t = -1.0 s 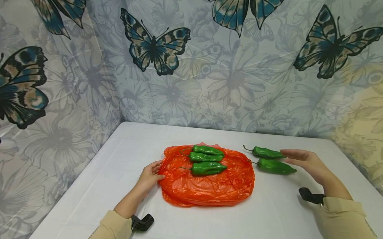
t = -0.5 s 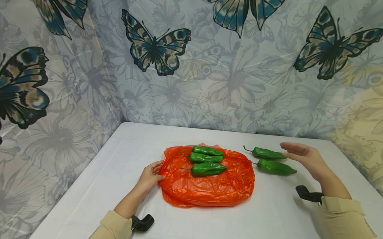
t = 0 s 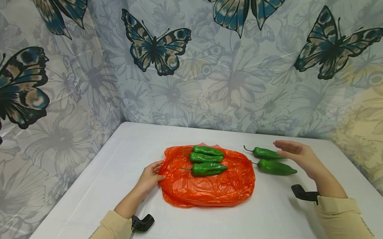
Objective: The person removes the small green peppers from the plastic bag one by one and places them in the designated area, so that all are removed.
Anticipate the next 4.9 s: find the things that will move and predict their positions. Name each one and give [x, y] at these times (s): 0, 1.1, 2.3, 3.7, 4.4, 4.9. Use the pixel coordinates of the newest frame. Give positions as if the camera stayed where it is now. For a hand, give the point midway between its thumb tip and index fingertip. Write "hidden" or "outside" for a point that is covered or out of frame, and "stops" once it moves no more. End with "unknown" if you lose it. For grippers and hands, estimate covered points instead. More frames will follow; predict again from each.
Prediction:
right hand: [283, 148] [269, 148] [254, 150] [232, 157] [222, 161] [220, 164]

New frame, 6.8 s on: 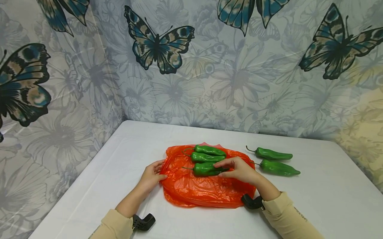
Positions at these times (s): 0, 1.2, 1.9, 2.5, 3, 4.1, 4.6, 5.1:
green pepper: [209, 169] [209, 169] [209, 169] [209, 170] [208, 172] [209, 167] [211, 164] [219, 162]
right hand: [222, 172] [224, 170] [224, 170] [223, 170] [223, 170] [224, 165] [227, 163] [235, 161]

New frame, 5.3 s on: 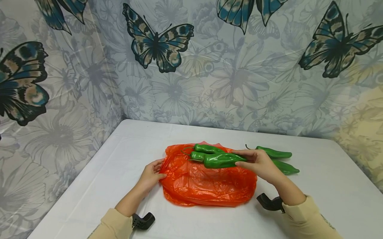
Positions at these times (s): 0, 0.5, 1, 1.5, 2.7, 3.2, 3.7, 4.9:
green pepper: [223, 161] [233, 162] [245, 165] [257, 170] [280, 176] [284, 177] [286, 179] [284, 183]
right hand: [239, 159] [249, 162] [263, 164] [276, 170] [298, 178] [303, 180] [304, 182] [302, 185]

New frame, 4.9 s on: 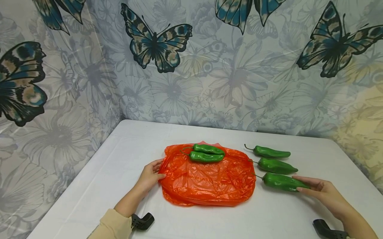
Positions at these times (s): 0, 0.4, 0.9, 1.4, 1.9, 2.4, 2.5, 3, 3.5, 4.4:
right hand: [301, 184] [298, 186] [298, 186] [298, 186] [298, 186] [298, 185] [298, 184] [301, 184] [304, 179] [295, 171]

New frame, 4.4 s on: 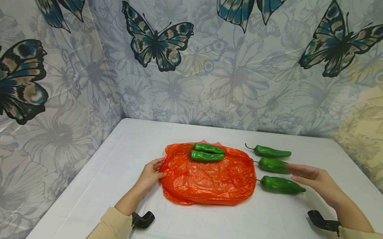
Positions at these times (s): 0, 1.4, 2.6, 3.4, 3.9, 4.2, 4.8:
right hand: [296, 171] [258, 150] [234, 145] [219, 142] [219, 144] [221, 145] [220, 149]

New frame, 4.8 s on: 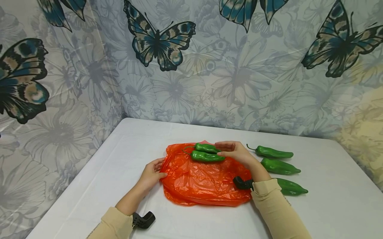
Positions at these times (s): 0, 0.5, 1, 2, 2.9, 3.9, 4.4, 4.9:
green pepper: [207, 157] [207, 157] [207, 158] [206, 159] [207, 159] [207, 152] [209, 150] [211, 149]
right hand: [222, 149] [220, 151] [220, 154] [216, 160] [217, 161] [220, 153] [221, 150] [224, 150]

